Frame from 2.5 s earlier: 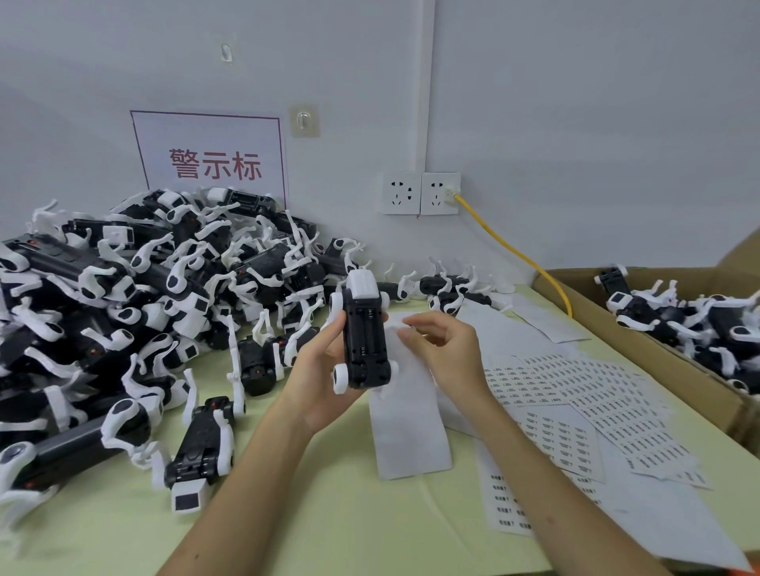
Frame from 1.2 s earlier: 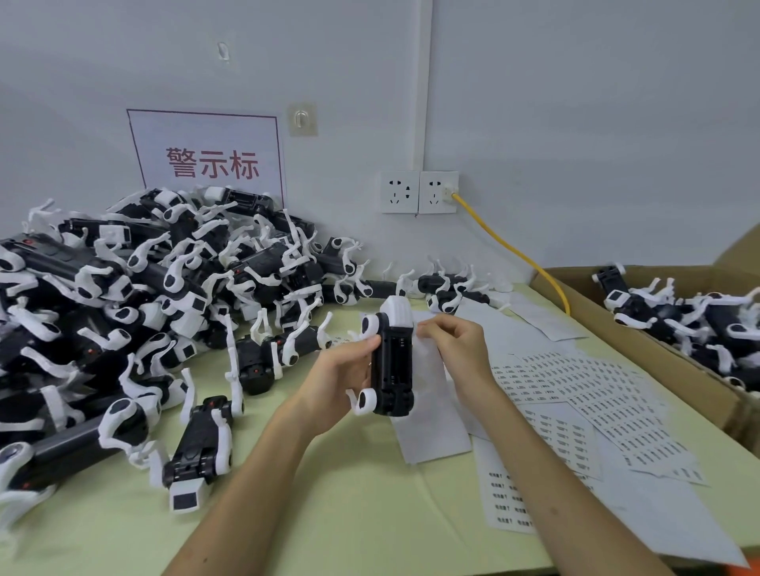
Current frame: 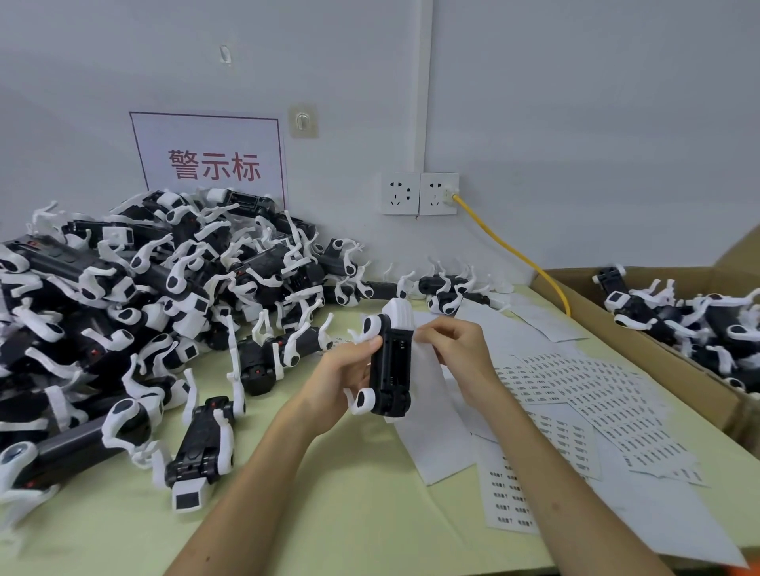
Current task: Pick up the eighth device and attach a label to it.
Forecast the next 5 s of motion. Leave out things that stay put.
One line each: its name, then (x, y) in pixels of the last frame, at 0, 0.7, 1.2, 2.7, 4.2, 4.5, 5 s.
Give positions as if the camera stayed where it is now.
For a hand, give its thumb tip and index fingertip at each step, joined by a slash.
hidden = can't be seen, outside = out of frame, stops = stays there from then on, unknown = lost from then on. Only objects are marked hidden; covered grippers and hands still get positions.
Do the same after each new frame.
black and white robot dog toy: (392, 362) (395, 371) (398, 377) (385, 354) (400, 366) stops
left hand: (380, 335)/(415, 344) (389, 346)/(414, 356) (395, 358)/(400, 365) (375, 330)/(402, 332) (392, 341)/(414, 363) stops
right hand: (416, 335)/(414, 340) (419, 336)/(415, 344) (424, 331)/(419, 337) (433, 332)/(424, 308) (414, 332)/(414, 331) stops

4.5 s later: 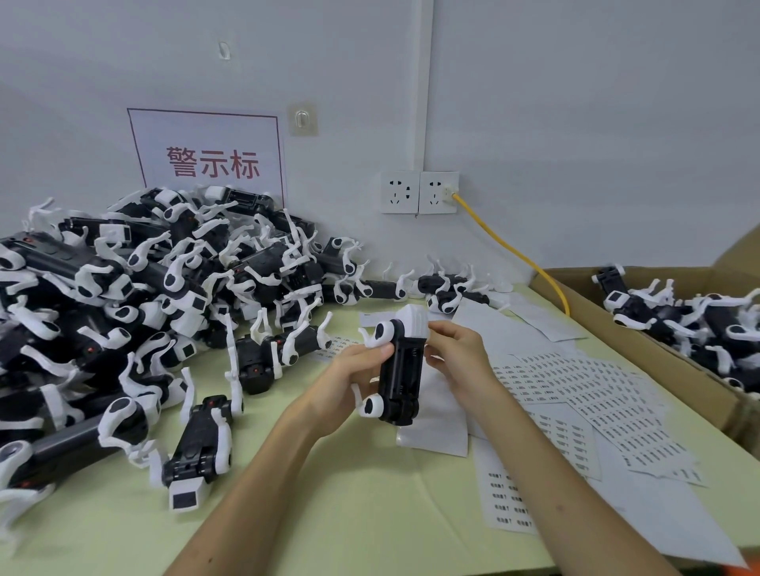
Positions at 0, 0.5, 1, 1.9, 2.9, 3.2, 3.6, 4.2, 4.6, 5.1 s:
black and white robot dog toy: (401, 369) (402, 369) (402, 368) (335, 319) (331, 311) (332, 309) (331, 309) (331, 308) (329, 309) (323, 310)
small white label sticker: hidden hidden hidden (408, 313) (344, 320) stops
left hand: (394, 344)/(418, 357) (394, 343)/(419, 361) (396, 344)/(420, 358) (328, 309)/(340, 310) (333, 311)/(348, 323) (342, 315)/(354, 322) (347, 319)/(354, 322) (347, 319)/(341, 324) (346, 320)/(339, 325) (336, 322)/(331, 332)
right hand: (413, 332)/(413, 328) (411, 333)/(410, 329) (414, 333)/(414, 334) (415, 324)/(406, 317) (359, 359)/(336, 326) stops

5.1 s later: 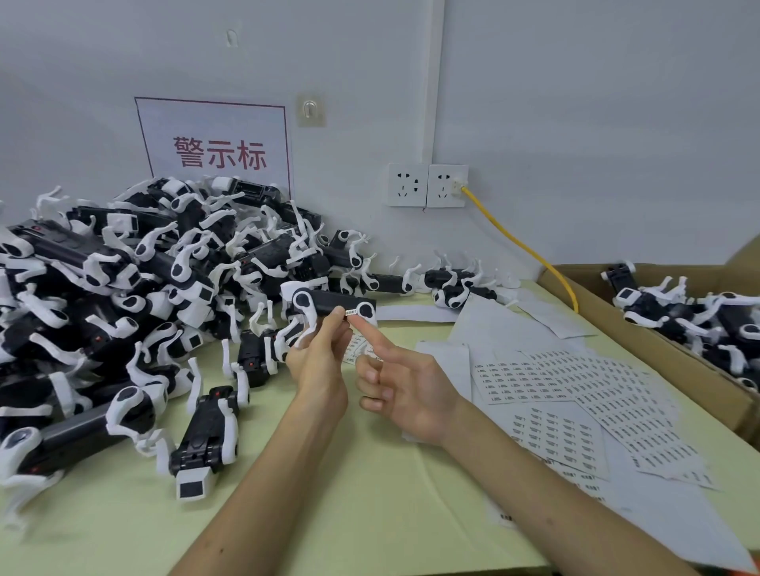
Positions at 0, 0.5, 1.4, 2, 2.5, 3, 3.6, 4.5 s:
black and white robot dog toy: (330, 303) (340, 300) (335, 303) (331, 306) (330, 307) (323, 305) (355, 302) (357, 302)
left hand: (343, 315)/(338, 325) (356, 312)/(348, 319) (355, 315)/(341, 325) (341, 313)/(324, 320) (338, 312)/(318, 324) (336, 311)/(333, 323) (369, 312)/(369, 314) (368, 316)/(369, 313)
right hand: (366, 348)/(344, 316) (369, 345)/(350, 312) (369, 346)/(347, 315) (367, 343)/(342, 319) (368, 345)/(341, 321) (386, 338)/(358, 322) (383, 321)/(380, 304) (381, 325)/(376, 311)

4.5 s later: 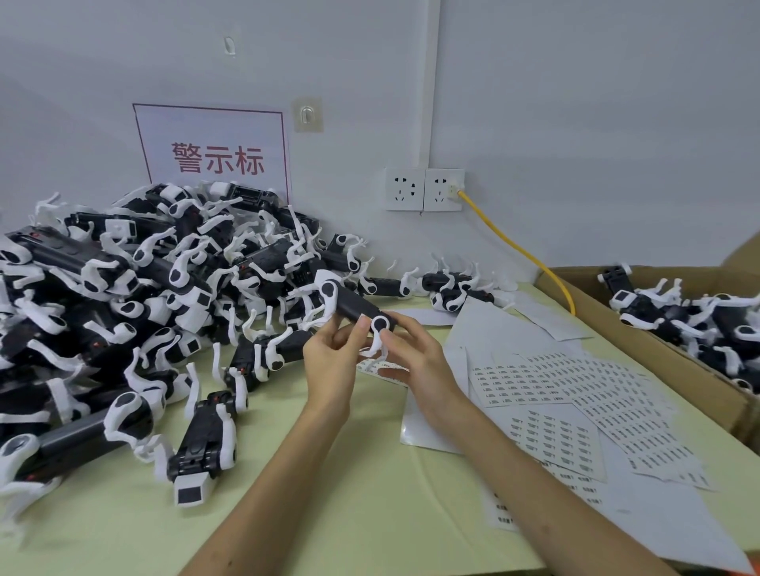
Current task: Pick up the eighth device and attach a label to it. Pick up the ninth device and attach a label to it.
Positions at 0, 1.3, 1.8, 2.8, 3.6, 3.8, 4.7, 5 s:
black and white robot dog toy: (354, 306) (621, 281) stops
black and white robot dog toy: (290, 347) (290, 347) (290, 347) (306, 308) (382, 308) (385, 310) (400, 350) (378, 326)
left hand: (365, 320)/(367, 317) (386, 350)/(402, 353) (325, 323)/(361, 342) (314, 313)/(315, 308) (368, 320)/(380, 327) (367, 312)/(393, 318) (404, 360)/(398, 364) (381, 323)/(395, 321)
right hand: (378, 329)/(374, 315) (566, 292)/(541, 284) (489, 296)/(474, 295) (452, 305)/(439, 308) (410, 326)/(398, 307) (415, 331)/(395, 307) (401, 318)/(380, 335) (397, 328)/(383, 323)

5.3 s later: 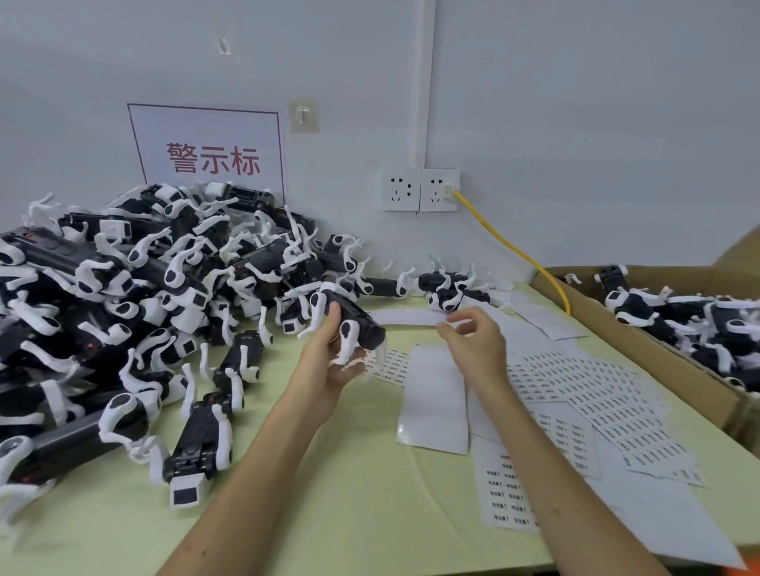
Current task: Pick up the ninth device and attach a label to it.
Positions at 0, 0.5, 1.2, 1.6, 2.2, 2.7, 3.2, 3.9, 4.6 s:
black and white robot dog toy: (347, 318) (340, 319) (371, 325) (381, 335) (379, 340) (388, 349) (382, 346) (365, 325) (312, 309)
glossy white label backing sheet: (435, 398) (421, 397) (421, 411) (423, 415) (430, 418) (433, 421) (442, 397) (419, 377) (419, 377)
small white label sticker: hidden (416, 328) hidden hidden hidden hidden (427, 317) (434, 307) (411, 300)
left hand: (346, 304)/(358, 314) (335, 303)/(347, 308) (364, 315)/(392, 327) (376, 322)/(404, 330) (375, 322)/(402, 324) (386, 338)/(396, 340) (382, 333)/(399, 329) (359, 317)/(381, 324) (312, 319)/(343, 314)
right hand: (439, 321)/(447, 320) (419, 357)/(420, 315) (405, 332)/(406, 313) (402, 336)/(404, 323) (404, 334)/(399, 337) (414, 338)/(410, 348) (433, 325)/(426, 321) (431, 326)/(426, 299) (415, 337)/(408, 302)

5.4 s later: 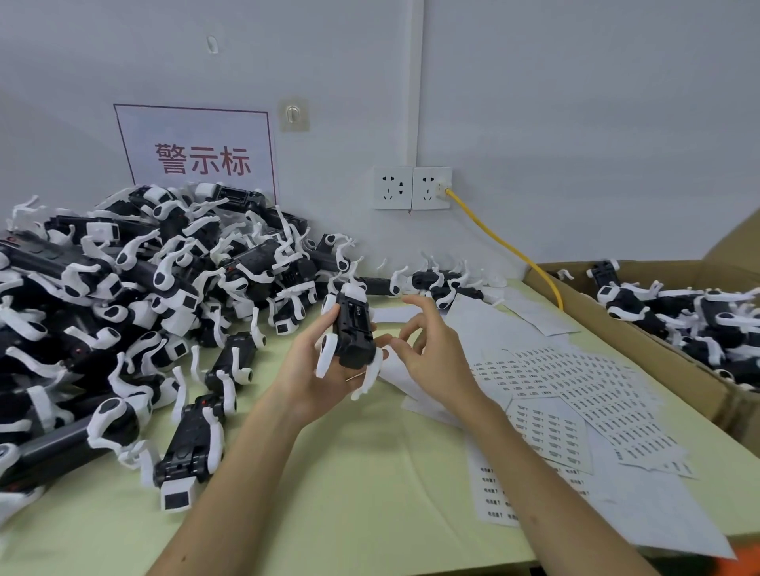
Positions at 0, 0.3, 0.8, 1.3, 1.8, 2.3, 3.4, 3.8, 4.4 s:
black and white robot dog toy: (353, 325) (350, 319) (353, 321) (325, 310) stops
small white label sticker: (404, 298) (396, 322) (397, 321) (398, 305) (348, 311) stops
left hand: (340, 305)/(367, 323) (336, 296)/(369, 312) (342, 297)/(372, 311) (330, 306)/(336, 304) (341, 311)/(346, 311) (345, 316)/(345, 317) (342, 317)/(336, 320) (347, 316)/(338, 320) (350, 315)/(347, 324)
right hand: (385, 337)/(400, 300) (397, 325)/(395, 328) (397, 325)/(397, 328) (412, 312)/(397, 309) (365, 350)/(344, 315) (360, 352)/(339, 317) stops

